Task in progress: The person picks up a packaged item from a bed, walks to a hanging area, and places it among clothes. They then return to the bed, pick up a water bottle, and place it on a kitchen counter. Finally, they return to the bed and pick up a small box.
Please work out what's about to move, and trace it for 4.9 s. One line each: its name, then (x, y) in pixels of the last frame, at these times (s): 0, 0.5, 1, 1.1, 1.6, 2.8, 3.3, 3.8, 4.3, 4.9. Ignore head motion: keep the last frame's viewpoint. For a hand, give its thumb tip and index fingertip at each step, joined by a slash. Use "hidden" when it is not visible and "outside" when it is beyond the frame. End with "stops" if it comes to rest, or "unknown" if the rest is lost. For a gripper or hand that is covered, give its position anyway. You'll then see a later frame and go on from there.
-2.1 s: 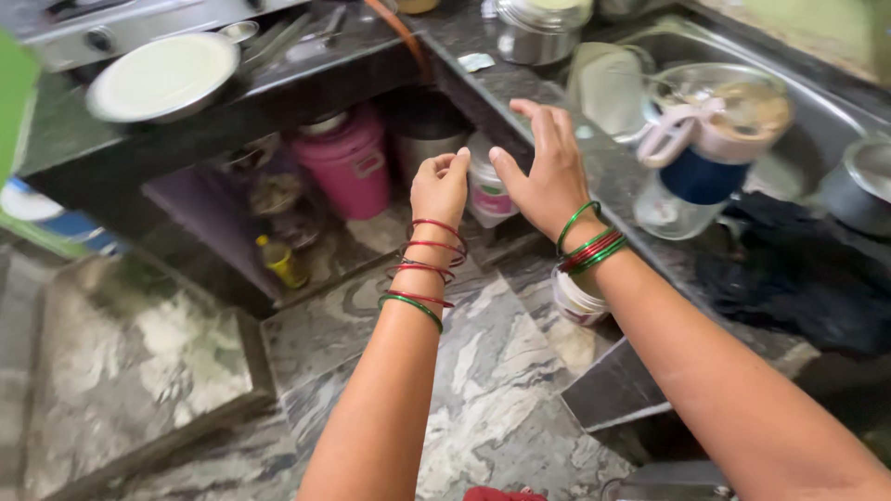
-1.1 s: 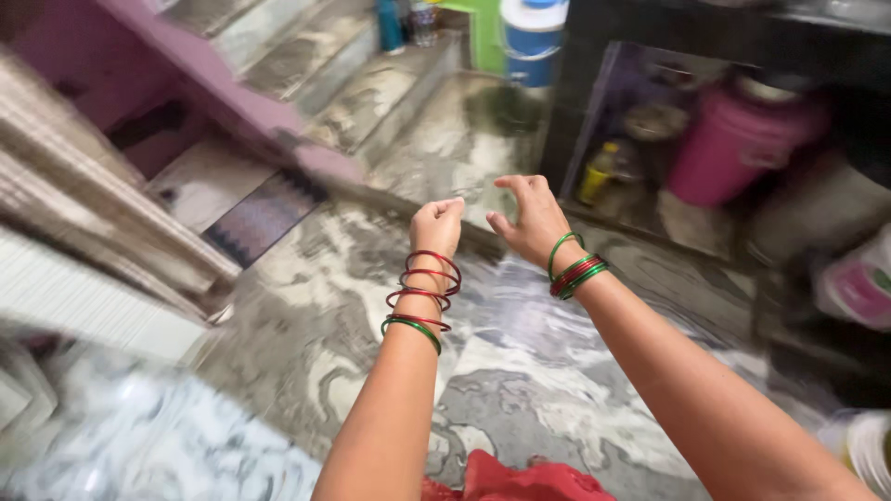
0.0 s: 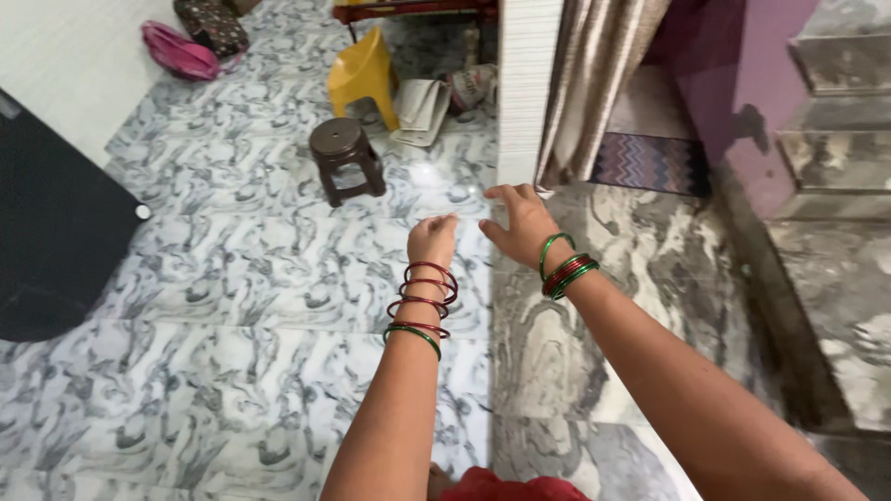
left hand: (453, 215)/(451, 223) (341, 190)/(344, 198) (289, 166)/(295, 177) (283, 155)/(288, 165) (262, 112)/(268, 122) (209, 64)/(215, 73) (213, 39)/(218, 47) (218, 10)/(224, 22) outside outside
right hand: (484, 226)/(489, 194) (358, 208)/(364, 171) (306, 171)/(310, 140) (298, 159)/(302, 129) (274, 110)/(275, 83) (218, 58)/(225, 41) (222, 27)/(230, 14) (230, 4)/outside outside outside

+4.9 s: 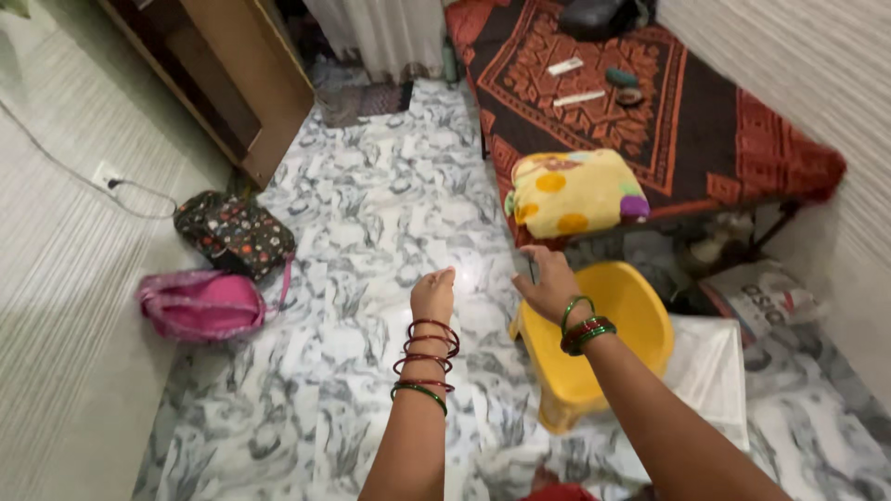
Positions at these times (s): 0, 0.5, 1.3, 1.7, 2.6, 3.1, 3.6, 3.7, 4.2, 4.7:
left hand: (450, 270)/(453, 283) (450, 199)/(453, 209) (425, 127)/(428, 135) (429, 101)/(431, 109) (459, 49)/(462, 54) (466, 27)/(468, 34) (474, 22)/(476, 30) (477, 21)/(479, 28) (499, 26)/(501, 32) (513, 41)/(514, 49)
right hand: (515, 278)/(525, 251) (504, 201)/(515, 179) (462, 124)/(475, 108) (456, 95)/(467, 81) (484, 35)/(494, 24) (486, 15)/(498, 7) (494, 16)/(507, 10) (498, 15)/(511, 9) (523, 21)/(535, 21) (542, 54)/(554, 53)

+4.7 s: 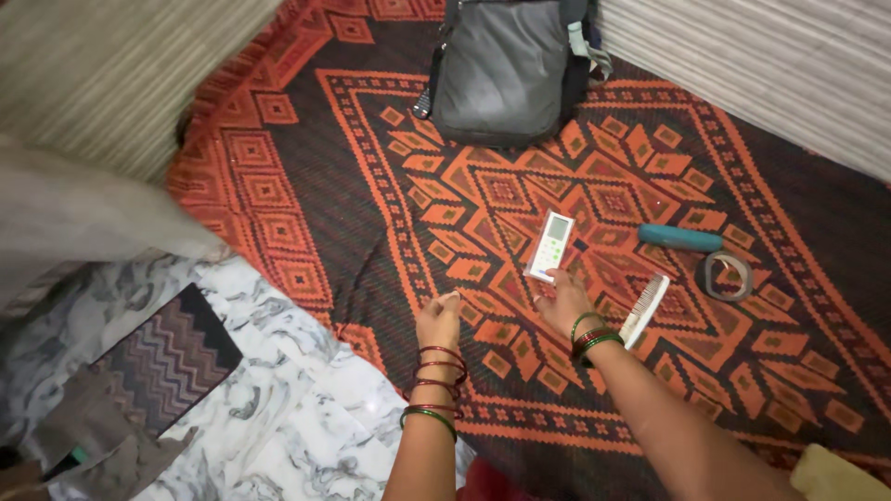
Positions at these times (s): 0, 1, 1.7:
white remote control: (551, 246) (554, 248) (538, 267)
left hand: (453, 294)/(456, 296) (471, 283)/(471, 288) (468, 278)/(468, 282)
right hand: (538, 295)/(550, 270) (525, 279)/(577, 260) (536, 292)/(542, 292)

